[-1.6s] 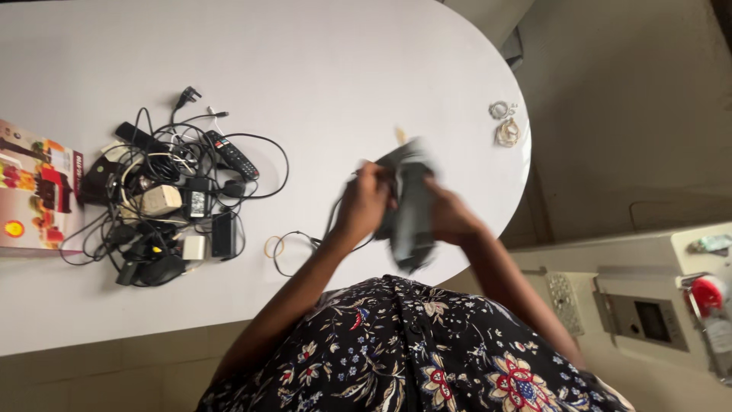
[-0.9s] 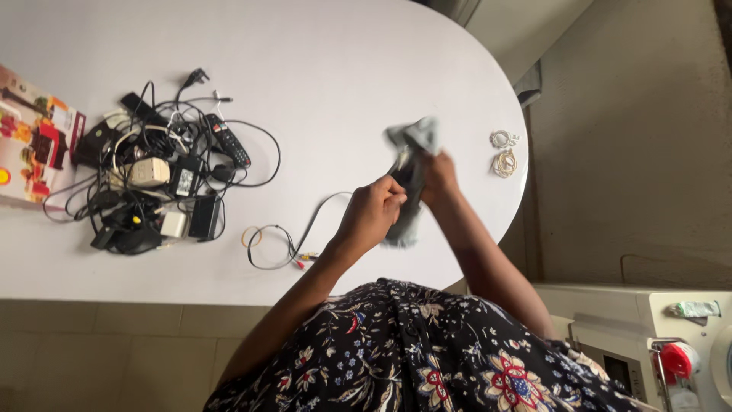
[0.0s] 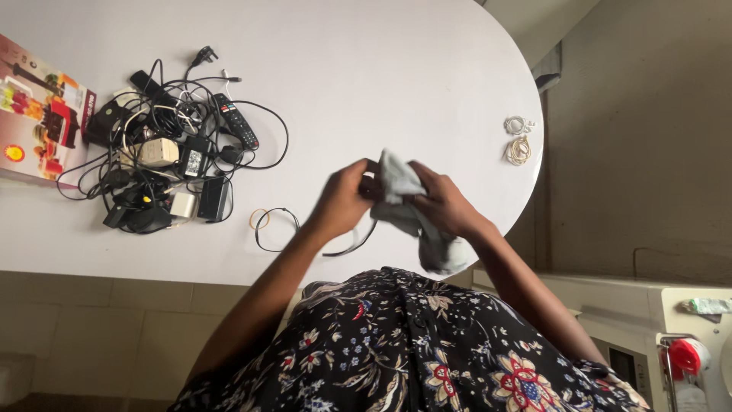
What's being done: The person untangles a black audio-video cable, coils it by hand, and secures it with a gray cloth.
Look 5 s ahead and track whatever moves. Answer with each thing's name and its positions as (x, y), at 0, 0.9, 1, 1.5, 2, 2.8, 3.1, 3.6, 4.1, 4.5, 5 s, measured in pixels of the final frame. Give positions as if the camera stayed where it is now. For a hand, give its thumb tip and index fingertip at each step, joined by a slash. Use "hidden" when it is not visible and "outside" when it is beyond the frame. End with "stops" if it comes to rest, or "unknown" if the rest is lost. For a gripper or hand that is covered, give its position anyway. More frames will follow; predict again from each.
gray cloth: (412, 208) (538, 187) (511, 173) (417, 187) (467, 162) (438, 180) (475, 180) (395, 188) (449, 196) (526, 168) (405, 208)
black audio-video cable: (355, 245) (294, 229) (304, 213) (317, 217) (340, 227) (326, 194) (354, 205) (306, 212) (365, 212) (320, 196) (346, 226)
left hand: (380, 196)/(385, 179) (272, 145)/(279, 149) (318, 155)/(323, 160) (409, 209)/(408, 210) (334, 160)/(344, 151) (376, 218)/(379, 234) (341, 207)/(347, 222) (381, 205)/(383, 201) (340, 217)/(338, 232) (292, 201)/(290, 221) (378, 184)/(380, 188)
right hand: (407, 195)/(403, 165) (553, 161)/(542, 155) (550, 151)/(527, 145) (421, 160)/(413, 151) (486, 143)/(485, 129) (454, 150)/(452, 136) (494, 152)/(487, 142) (415, 202)/(410, 161) (453, 186)/(450, 169) (548, 145)/(543, 143) (399, 183)/(395, 178)

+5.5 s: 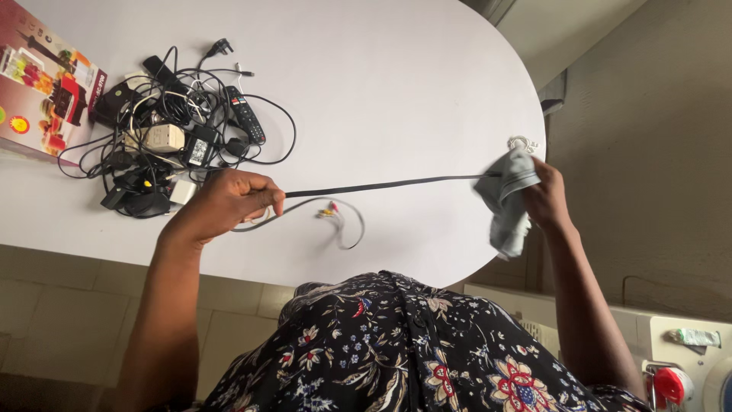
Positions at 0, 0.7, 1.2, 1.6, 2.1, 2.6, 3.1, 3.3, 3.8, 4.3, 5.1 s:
gray cloth: (509, 197) (421, 208) (500, 200) (475, 216) (443, 216) (478, 187) (410, 201) (412, 189) (401, 218) (449, 228) (412, 212)
black audio-video cable: (320, 192) (352, 163) (287, 150) (364, 221) (378, 202) (276, 220) (327, 214) (326, 213) (364, 173) (350, 174) (391, 205)
left hand: (282, 195)/(278, 214) (342, 162)/(338, 179) (182, 140)/(193, 153) (333, 214)/(327, 170) (373, 214)/(367, 233) (276, 173)/(291, 196) (414, 172)/(424, 165) (410, 168)/(420, 158) (344, 155)/(354, 157) (201, 124)/(212, 124) (384, 198)/(386, 209)
right hand: (518, 163)/(513, 160) (425, 177)/(420, 180) (508, 173)/(511, 161) (481, 194)/(474, 192) (449, 198)/(435, 193) (517, 173)/(502, 170) (416, 192)/(408, 162) (404, 194)/(399, 168) (409, 211)/(400, 194) (451, 216)/(447, 204) (415, 213)/(402, 199)

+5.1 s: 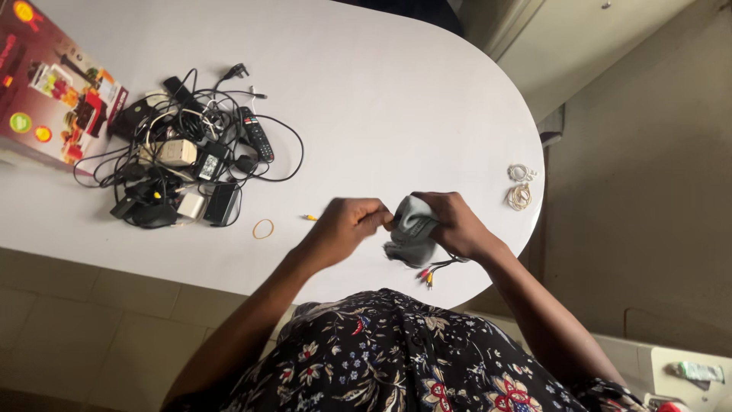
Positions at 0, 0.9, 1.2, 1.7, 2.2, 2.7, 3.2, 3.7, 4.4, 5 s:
gray cloth: (412, 230) (414, 226) (465, 234) (418, 233) (454, 247) (474, 246) (430, 246) (474, 223) (410, 239) (422, 188)
black audio-video cable: (391, 223) (298, 219) (346, 212) (292, 219) (346, 223) (318, 226) (222, 252) (258, 263) (211, 253) (208, 267)
left hand: (384, 216)/(386, 227) (386, 225)/(390, 228) (289, 215)/(292, 225) (401, 231)/(399, 230) (325, 217)/(321, 242) (301, 235)/(305, 230) (395, 236)/(395, 234) (296, 190)/(292, 188) (386, 238)/(394, 242) (367, 196)/(384, 160)
right hand: (414, 231)/(402, 217) (431, 230)/(409, 214) (471, 232)/(459, 220) (428, 231)/(417, 219) (454, 235)/(446, 224) (461, 240)/(456, 234) (435, 253)/(426, 238) (507, 215)/(485, 196) (421, 218)/(423, 218) (478, 188)/(412, 173)

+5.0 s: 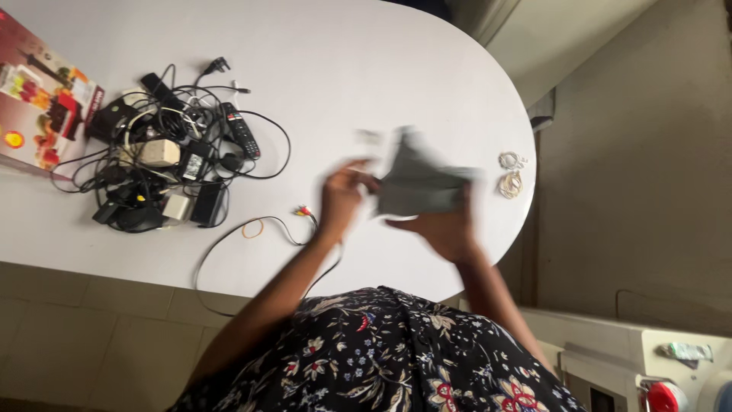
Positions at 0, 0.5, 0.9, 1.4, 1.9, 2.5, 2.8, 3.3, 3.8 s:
gray cloth: (416, 183) (412, 181) (459, 168) (403, 200) (408, 227) (411, 216) (419, 213) (416, 223) (445, 191)
black audio-video cable: (200, 275) (215, 258) (219, 298) (225, 257) (351, 199) (394, 272) (372, 283) (346, 218) (362, 191)
left hand: (361, 193)/(377, 156) (412, 213)/(414, 208) (383, 194)/(392, 196) (400, 175)/(409, 170) (245, 142)/(250, 139) (404, 203)/(401, 194) (370, 203)/(367, 204) (320, 183)/(332, 175) (327, 191)/(327, 195)
right hand: (473, 181)/(405, 168) (426, 171)/(423, 162) (484, 160)/(486, 154) (394, 200)/(396, 173) (415, 238)/(419, 207) (413, 231)/(414, 207) (433, 223)/(431, 196) (422, 237)/(424, 205) (451, 199)/(460, 181)

